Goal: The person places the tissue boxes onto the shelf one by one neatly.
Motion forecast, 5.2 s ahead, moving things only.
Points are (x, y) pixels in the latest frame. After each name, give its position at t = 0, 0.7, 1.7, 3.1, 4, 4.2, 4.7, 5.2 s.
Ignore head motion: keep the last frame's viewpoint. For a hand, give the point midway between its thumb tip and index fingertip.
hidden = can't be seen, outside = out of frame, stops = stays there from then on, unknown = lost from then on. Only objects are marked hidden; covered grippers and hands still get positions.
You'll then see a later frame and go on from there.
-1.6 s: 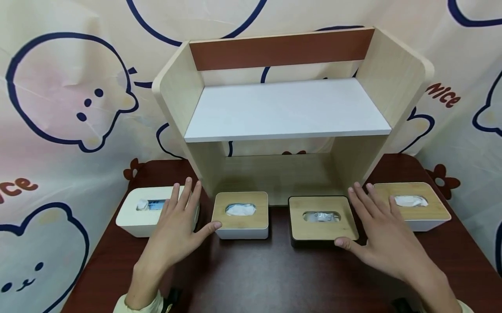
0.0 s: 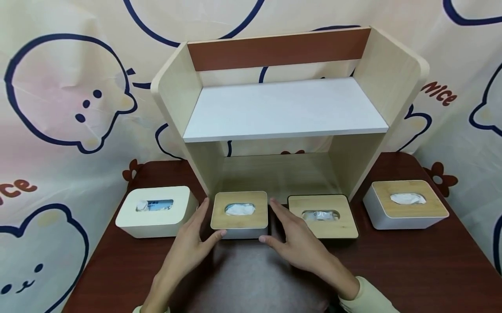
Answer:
small white tissue box with wooden lid: (240, 215) (240, 215) (240, 214) (243, 186) (244, 180) stops
left hand: (212, 215) (214, 216) (214, 219) (217, 191) (221, 184) stops
right hand: (260, 218) (258, 218) (257, 216) (261, 187) (260, 180) stops

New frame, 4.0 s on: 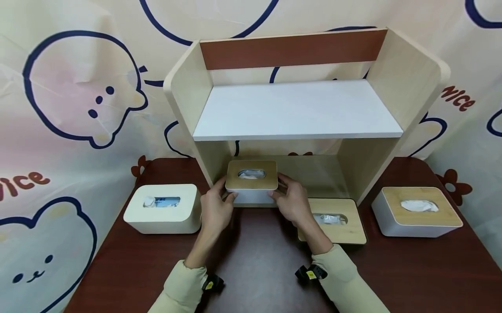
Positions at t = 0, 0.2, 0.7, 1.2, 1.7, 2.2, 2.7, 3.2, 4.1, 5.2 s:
left hand: (229, 183) (229, 183) (228, 183) (226, 182) (230, 180) (242, 183) (255, 190) (268, 198) (297, 218) (297, 228)
right hand: (268, 181) (267, 180) (267, 180) (266, 180) (270, 177) (283, 181) (308, 188) (331, 195) (351, 221) (351, 233)

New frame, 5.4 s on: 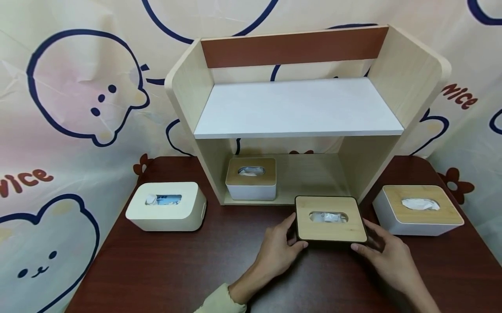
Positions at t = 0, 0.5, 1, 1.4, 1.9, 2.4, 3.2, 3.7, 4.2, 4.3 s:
black tissue box with wooden lid: (329, 221) (327, 221) (322, 208) (316, 194) (313, 185) (312, 182) stops
left hand: (296, 227) (294, 228) (289, 212) (284, 197) (283, 190) stops
right hand: (352, 232) (352, 231) (347, 216) (340, 200) (336, 193) (335, 187) stops

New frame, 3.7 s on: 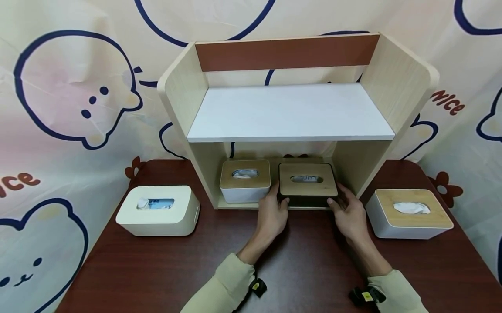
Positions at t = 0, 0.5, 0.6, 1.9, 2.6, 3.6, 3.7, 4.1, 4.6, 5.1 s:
left hand: (278, 189) (278, 190) (278, 190) (278, 188) (252, 198) (194, 194) (187, 191) (164, 187) (121, 190) (125, 210)
right hand: (329, 190) (330, 190) (330, 190) (322, 188) (284, 194) (225, 205) (220, 207) (201, 211) (186, 216) (181, 214)

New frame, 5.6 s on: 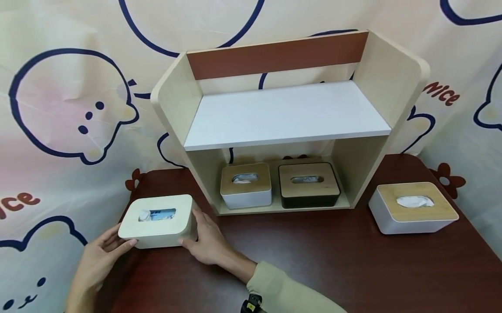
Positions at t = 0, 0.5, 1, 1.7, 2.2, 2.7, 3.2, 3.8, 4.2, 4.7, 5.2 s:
cream tissue box: (158, 221) (159, 222) (155, 219) (177, 216) (218, 207) (244, 190) (252, 183) (245, 182) (244, 165) (235, 140) (233, 113)
left hand: (125, 230) (127, 233) (120, 229) (137, 230) (178, 216) (203, 198) (205, 193) (195, 192) (189, 174) (175, 154) (177, 121)
right hand: (181, 222) (184, 219) (186, 213) (212, 210) (250, 203) (280, 190) (291, 180) (290, 181) (295, 165) (291, 148) (280, 112)

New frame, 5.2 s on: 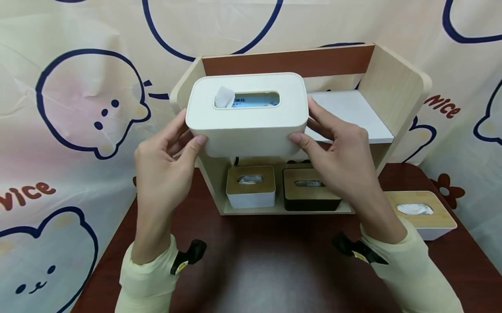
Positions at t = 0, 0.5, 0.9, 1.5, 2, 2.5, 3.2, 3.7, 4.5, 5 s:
cream tissue box: (247, 115) (245, 103) stops
left hand: (195, 120) (199, 105) (201, 106) (200, 126) (217, 164) (246, 184) (260, 191) (291, 200) (341, 210) (365, 216)
right hand: (291, 115) (282, 98) (281, 98) (289, 120) (310, 168) (317, 183) (323, 186) (351, 202) (422, 210) (454, 221)

